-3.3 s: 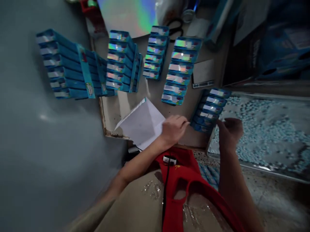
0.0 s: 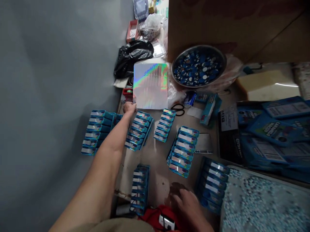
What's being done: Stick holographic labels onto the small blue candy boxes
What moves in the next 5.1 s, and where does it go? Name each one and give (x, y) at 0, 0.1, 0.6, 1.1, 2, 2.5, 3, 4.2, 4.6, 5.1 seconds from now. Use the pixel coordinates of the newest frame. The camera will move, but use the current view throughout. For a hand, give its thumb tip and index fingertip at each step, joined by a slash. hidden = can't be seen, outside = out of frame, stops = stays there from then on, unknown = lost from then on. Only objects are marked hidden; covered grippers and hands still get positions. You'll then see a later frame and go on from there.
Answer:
holographic label sheet: (151, 86) (150, 86) (151, 87) (150, 86) (134, 69) (176, 113) (202, 188) (197, 202) (212, 210) (220, 211)
left hand: (136, 105)/(135, 107) (134, 104)/(133, 106) (132, 98)/(130, 100) (128, 96)/(126, 96) (106, 112)/(103, 114) (133, 152)/(130, 153) (157, 177)/(153, 170) (213, 202)/(216, 196) (228, 209)/(228, 210) (232, 203)/(235, 205)
right hand: (176, 194)/(175, 197) (179, 194)/(176, 197) (181, 195)/(174, 186) (187, 195)/(182, 194) (173, 183)/(172, 175) (187, 175)/(190, 167) (154, 223)/(155, 216) (228, 219)/(223, 203) (247, 227)/(241, 209) (256, 222)/(248, 220)

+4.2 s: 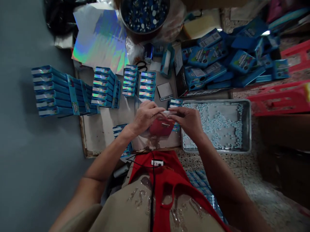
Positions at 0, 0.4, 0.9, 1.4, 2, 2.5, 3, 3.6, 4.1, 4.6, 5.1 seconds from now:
holographic label sheet: (157, 126) (167, 126) (172, 125) (172, 123) (172, 123) (170, 125) (169, 126) (168, 129) (169, 129) (177, 127) (228, 134)
left hand: (162, 114)/(164, 111) (171, 115)/(172, 117) (174, 113)/(177, 114) (177, 110)/(174, 110) (172, 106)/(169, 109) (169, 111)/(167, 112) (163, 110)/(163, 110) (159, 115)/(159, 115) (157, 116)/(157, 116) (160, 112)/(156, 109) (197, 111)/(188, 112)
right hand: (168, 115)/(166, 111) (180, 118)/(178, 112) (186, 115)/(183, 118) (190, 110)/(187, 114) (180, 107)/(177, 111) (177, 110)/(175, 113) (177, 110)/(175, 114) (170, 114)/(169, 119) (166, 116)/(163, 119) (169, 117)/(168, 118) (204, 118)/(207, 117)

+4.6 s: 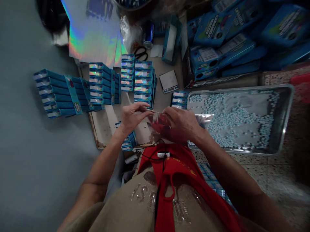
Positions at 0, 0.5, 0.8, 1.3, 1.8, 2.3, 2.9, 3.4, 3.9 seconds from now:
holographic label sheet: (177, 127) (232, 137) (227, 143) (195, 127) (198, 128) (205, 126) (213, 128) stops
small holographic label: hidden hidden hidden hidden hidden (193, 119) (174, 120) (174, 118) (174, 118)
left hand: (154, 112)/(150, 108) (196, 114)/(186, 113) (205, 110)/(198, 110) (190, 100)/(186, 104) (185, 103)/(184, 105) (196, 97)/(193, 95) (172, 118)/(168, 118) (171, 116)/(168, 116) unknown
right hand: (164, 117)/(165, 117) (204, 122)/(209, 120) (216, 110)/(216, 111) (190, 106)/(186, 102) (189, 113)/(183, 107) (201, 122)/(196, 124) (177, 120)/(178, 123) (179, 117)/(179, 120) (179, 116)/(188, 118)

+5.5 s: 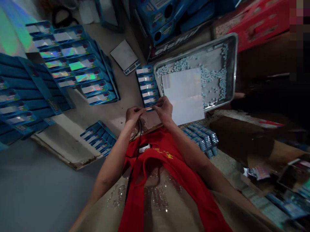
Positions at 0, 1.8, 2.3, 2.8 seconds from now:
bundle of blue candy boxes: (148, 86) (148, 99) outside (7, 50)
left hand: (146, 109)/(143, 111) (148, 101)/(149, 99) outside (18, 73)/(7, 70)
right hand: (152, 106)/(157, 102) (153, 104)/(152, 99) outside (15, 82)/outside

